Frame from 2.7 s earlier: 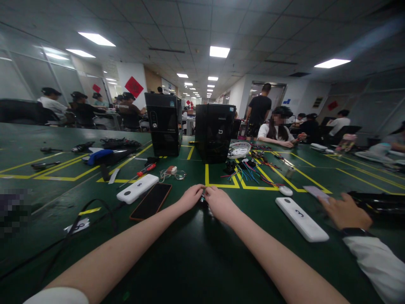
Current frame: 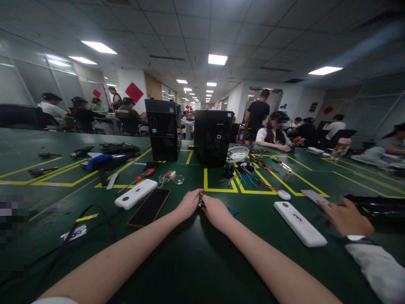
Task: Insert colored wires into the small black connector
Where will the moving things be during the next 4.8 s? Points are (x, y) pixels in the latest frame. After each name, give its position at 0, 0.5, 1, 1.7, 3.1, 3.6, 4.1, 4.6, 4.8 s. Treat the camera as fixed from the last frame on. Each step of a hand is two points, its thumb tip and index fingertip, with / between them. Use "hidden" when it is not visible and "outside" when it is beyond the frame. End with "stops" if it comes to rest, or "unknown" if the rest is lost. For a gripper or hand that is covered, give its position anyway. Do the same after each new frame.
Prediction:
small black connector with colored wires: (201, 203) (201, 201) (205, 200) (203, 198) (202, 191) (200, 195) stops
left hand: (198, 194)/(205, 191) (199, 193)/(204, 190) (203, 193)/(208, 189) (201, 190)/(206, 187) (199, 187)/(203, 182) (196, 189)/(201, 182) (195, 192)/(200, 185) (199, 201)/(201, 187) (203, 202)/(204, 191)
right hand: (204, 208)/(201, 199) (204, 207)/(201, 198) (208, 206)/(204, 197) (207, 202)/(201, 195) (199, 196)/(202, 189) (199, 200)/(199, 193) (200, 201)/(201, 198) (206, 197)/(204, 194) (205, 198)/(203, 197)

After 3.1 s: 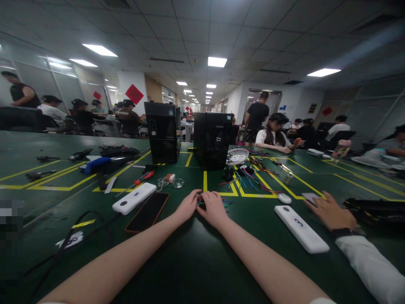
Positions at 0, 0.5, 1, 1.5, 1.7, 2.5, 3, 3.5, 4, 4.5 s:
small black connector with colored wires: (201, 201) (198, 204) (198, 207) (199, 205) (198, 207) (198, 206) (202, 207) (202, 207) (199, 207) (199, 211)
left hand: (197, 196)/(202, 191) (194, 199)/(199, 191) (193, 201)/(199, 193) (197, 211)/(199, 195) (201, 212)/(202, 200) (200, 210)/(199, 199) (201, 211)/(202, 202) (201, 212)/(202, 202) (201, 211)/(201, 203) (204, 218)/(204, 209)
right hand: (197, 206)/(200, 199) (197, 210)/(197, 203) (198, 211)/(199, 208) (205, 207)/(202, 203) (204, 208)/(201, 207) (202, 213)/(202, 213) (210, 207)/(208, 206) (211, 205)/(208, 206) (206, 212)/(204, 214) (207, 209)/(204, 208)

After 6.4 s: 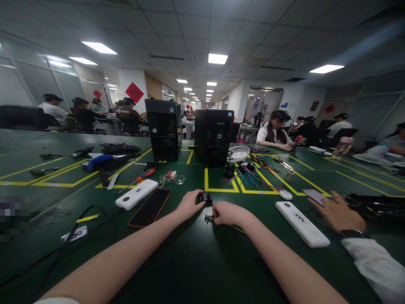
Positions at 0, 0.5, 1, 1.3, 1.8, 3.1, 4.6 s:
small black connector with colored wires: (204, 199) (205, 199) (217, 201) (253, 194) hidden (257, 193) (264, 193)
left hand: (204, 202)/(204, 193) (204, 203)/(204, 193) (209, 207)/(209, 193) (207, 205)/(209, 193) (206, 206)/(209, 195) (205, 206)/(208, 198) (205, 207)/(209, 201)
right hand: (217, 222)/(217, 220) (212, 209)/(212, 207) (220, 202)/(224, 200) (254, 194)/(258, 195) unknown

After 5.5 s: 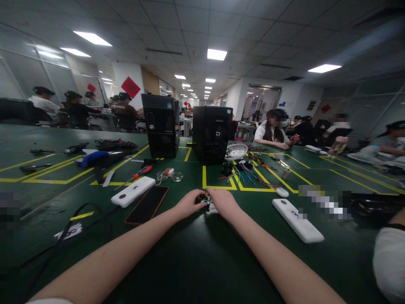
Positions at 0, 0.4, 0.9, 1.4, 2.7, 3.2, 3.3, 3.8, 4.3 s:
left hand: (206, 203)/(207, 196) (207, 203)/(208, 196) (207, 203)/(208, 196) (201, 193)/(206, 192) (200, 192)/(203, 192) (201, 192)/(203, 192) (201, 191)/(203, 191) (202, 192)/(204, 192) (200, 192)/(203, 188)
right hand: (208, 196)/(206, 190) (209, 196)/(208, 197) (210, 199)/(208, 199) (208, 200)/(205, 198) (209, 198)/(205, 195) (210, 198)/(205, 196) (211, 198)/(206, 196) (211, 198)/(206, 196) (207, 200)/(205, 192)

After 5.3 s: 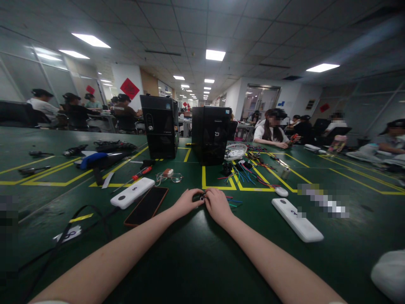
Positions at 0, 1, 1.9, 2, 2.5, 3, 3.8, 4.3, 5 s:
right hand: (206, 199)/(204, 197) (204, 202)/(203, 202) (211, 196)/(210, 195) (212, 195)/(210, 195) (212, 194)/(210, 195) (215, 190)/(213, 191) (205, 198)/(203, 193) (208, 196)/(207, 195) (210, 194)/(208, 196)

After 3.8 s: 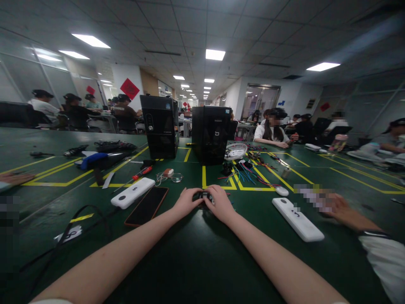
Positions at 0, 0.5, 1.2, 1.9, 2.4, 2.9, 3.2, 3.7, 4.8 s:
small black connector with colored wires: (204, 196) (203, 198) (205, 199) (206, 199) (201, 195) (203, 195) (203, 196) (213, 196) (256, 191)
right hand: (206, 199)/(204, 194) (209, 196)/(207, 195) (210, 195)/(208, 197) (212, 192)/(210, 192) (203, 204)/(200, 204) (209, 210)/(207, 207) (210, 203)/(207, 201) (216, 198)/(219, 195) (259, 184)/(259, 184)

